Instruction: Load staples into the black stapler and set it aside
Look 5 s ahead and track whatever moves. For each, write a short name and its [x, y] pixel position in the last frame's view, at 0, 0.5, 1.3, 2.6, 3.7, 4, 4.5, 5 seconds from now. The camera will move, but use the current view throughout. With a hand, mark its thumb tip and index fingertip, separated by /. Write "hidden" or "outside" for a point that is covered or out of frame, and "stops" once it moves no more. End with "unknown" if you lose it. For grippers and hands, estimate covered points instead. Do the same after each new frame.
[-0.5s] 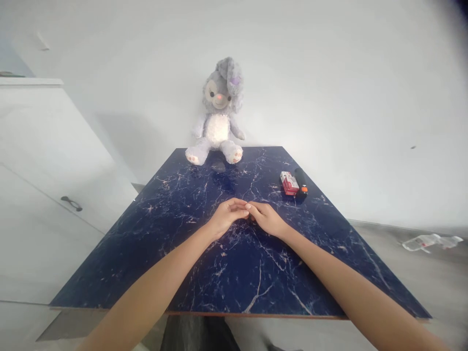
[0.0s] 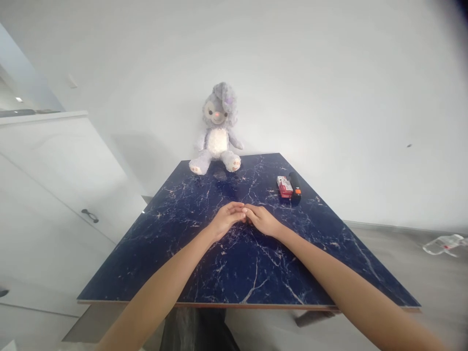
black stapler with orange button: [295, 187] [295, 187] [295, 187] hidden [184, 202] [184, 204] [187, 204] [190, 207]
red and white staple box: [285, 190] [285, 190] [285, 190] [187, 204] [173, 203] stops
small white printed box: [282, 180] [282, 180] [282, 180] [186, 193] stops
left hand: [246, 216]/[244, 206] [246, 219]/[244, 213] [248, 220]/[247, 211] [175, 199]/[177, 194] [170, 211]/[169, 195] [171, 210]/[170, 196] [173, 207]/[171, 195] [175, 207]/[172, 196]
right hand: [244, 208]/[245, 220] [243, 211]/[245, 222] [248, 207]/[246, 210] unknown

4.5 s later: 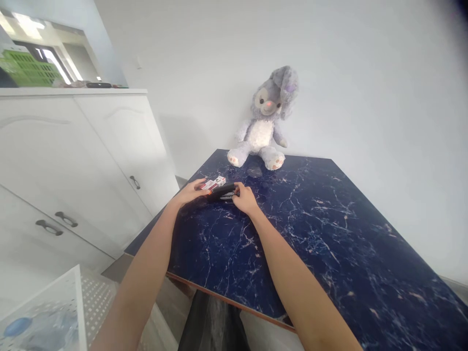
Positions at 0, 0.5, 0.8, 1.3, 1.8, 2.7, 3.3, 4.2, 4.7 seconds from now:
black stapler with orange button: [222, 191] [225, 195] [224, 196] [225, 196] [230, 195] [231, 193] [234, 187] stops
left hand: [209, 191]/[207, 179] [210, 191]/[208, 180] [211, 190]/[209, 181] [209, 184]/[207, 180] [215, 199]/[210, 174] [229, 203]/[225, 196] [212, 181]/[208, 179] [214, 186]/[215, 186] [213, 188]/[212, 180]
right hand: [236, 198]/[232, 186] [248, 199]/[249, 187] [247, 200]/[241, 196] [254, 196]/[252, 194] [256, 195]/[255, 195] [244, 201]/[244, 201] [247, 198]/[247, 199] [245, 199]/[243, 201] [240, 209]/[240, 207]

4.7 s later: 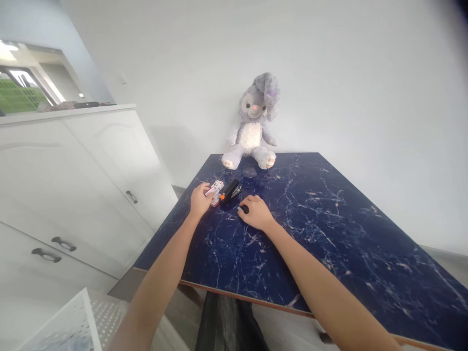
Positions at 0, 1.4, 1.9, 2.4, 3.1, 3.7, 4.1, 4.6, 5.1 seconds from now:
red and white staple box: [212, 193] [216, 196] [215, 191] [225, 193] [232, 195] [234, 193] [236, 193] [242, 197] [236, 201]
silver strip of staples: hidden hidden [227, 204] [235, 195] hidden hidden hidden hidden hidden
left hand: [212, 193]/[210, 185] [219, 198]/[218, 197] [214, 187]/[211, 187] [225, 189]/[220, 190] [233, 199]/[221, 198] [233, 196]/[227, 187] [232, 195]/[230, 188] [241, 206]/[240, 196] [241, 205]/[239, 190]
right hand: [240, 209]/[240, 208] [242, 203]/[235, 203] [229, 207]/[227, 203] [239, 199]/[236, 196] [244, 198]/[243, 192] [245, 194]/[244, 192] [249, 193]/[246, 191] [251, 191]/[248, 191] [245, 196]/[240, 195]

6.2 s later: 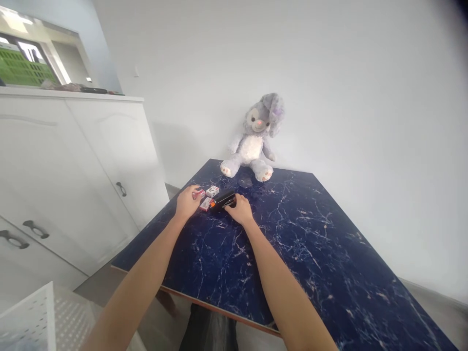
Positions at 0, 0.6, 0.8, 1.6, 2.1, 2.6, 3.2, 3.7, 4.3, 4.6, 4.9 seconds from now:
black stapler with orange button: [223, 200] [227, 200] [223, 199] [222, 200] [224, 199] [224, 199] [222, 200] [225, 206] [279, 223] [280, 224] [286, 224]
red and white staple box: [198, 194] [198, 194] [200, 195] [206, 197] [209, 198] [225, 218] [229, 215] [233, 222] [275, 257] stops
red and white staple box: hidden hidden hidden [205, 204] hidden hidden hidden hidden hidden [235, 228] [235, 228]
left hand: [199, 195]/[200, 187] [210, 201]/[214, 202] [205, 196]/[208, 194] [201, 197]/[203, 194] [212, 195]/[212, 192] [212, 195]/[215, 191] [217, 204]/[217, 195] [223, 212]/[224, 199] [259, 226]/[257, 218] [251, 217]/[252, 218] [249, 218]/[249, 218]
right hand: [226, 206]/[232, 199] [230, 203]/[235, 199] [232, 203]/[234, 198] [241, 203]/[237, 197] [239, 203]/[235, 198] [239, 202]/[236, 200] [224, 215]/[227, 212] [236, 228]/[232, 219] [279, 234]/[277, 225] [273, 234]/[278, 235] [273, 231]/[277, 231]

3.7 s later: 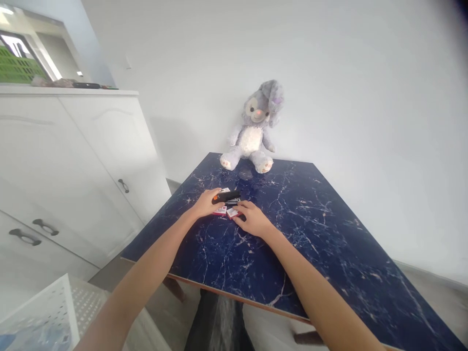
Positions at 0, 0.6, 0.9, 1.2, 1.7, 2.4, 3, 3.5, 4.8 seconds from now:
black stapler with orange button: [226, 197] [283, 211] [285, 211] [290, 212] [288, 210] [296, 211] stops
red and white staple box: [220, 211] [220, 211] [220, 211] [220, 211] [220, 211] [220, 211] [272, 210] [262, 227] [264, 225]
red and white staple box: [234, 213] [275, 243] [275, 243] [275, 243] [275, 243] [275, 243] [275, 243] [272, 239] [256, 205]
red and white staple box: hidden hidden [236, 217] [236, 217] [236, 217] [239, 204] hidden hidden hidden
left hand: [224, 203]/[225, 190] [259, 215]/[257, 208] [251, 207]/[253, 208] [249, 208]/[249, 208] [248, 208]/[248, 208] [242, 205]/[238, 202] [250, 196]/[255, 197] [255, 218]/[251, 219] [251, 202]/[253, 200]
right hand: [236, 217]/[233, 210] [278, 222]/[276, 213] [272, 222]/[277, 223] [273, 219]/[277, 219] [288, 214]/[286, 213] [272, 223]/[287, 228] [266, 221]/[265, 213] [278, 254]/[273, 236] [270, 218]/[272, 209]

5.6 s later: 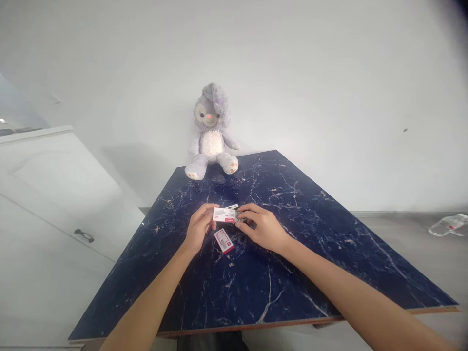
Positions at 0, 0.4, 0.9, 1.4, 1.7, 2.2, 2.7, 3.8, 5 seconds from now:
red and white staple box: [224, 214] [228, 218] [225, 218] [223, 212] [228, 214] [233, 217] [236, 233] [232, 225] [242, 234]
left hand: [214, 213]/[219, 208] [217, 215]/[223, 211] [214, 215]/[220, 212] [212, 213]/[216, 209] [217, 215]/[221, 211] [223, 220]/[226, 214] [227, 242]/[236, 222] [233, 234]/[235, 218] [230, 226]/[236, 225]
right hand: [239, 224]/[236, 221] [239, 224]/[239, 227] [241, 224]/[242, 229] [249, 209]/[249, 209] [246, 211]/[243, 211] [245, 212]/[245, 214] [246, 226]/[251, 227] [244, 226]/[243, 224] [272, 200]/[267, 188]

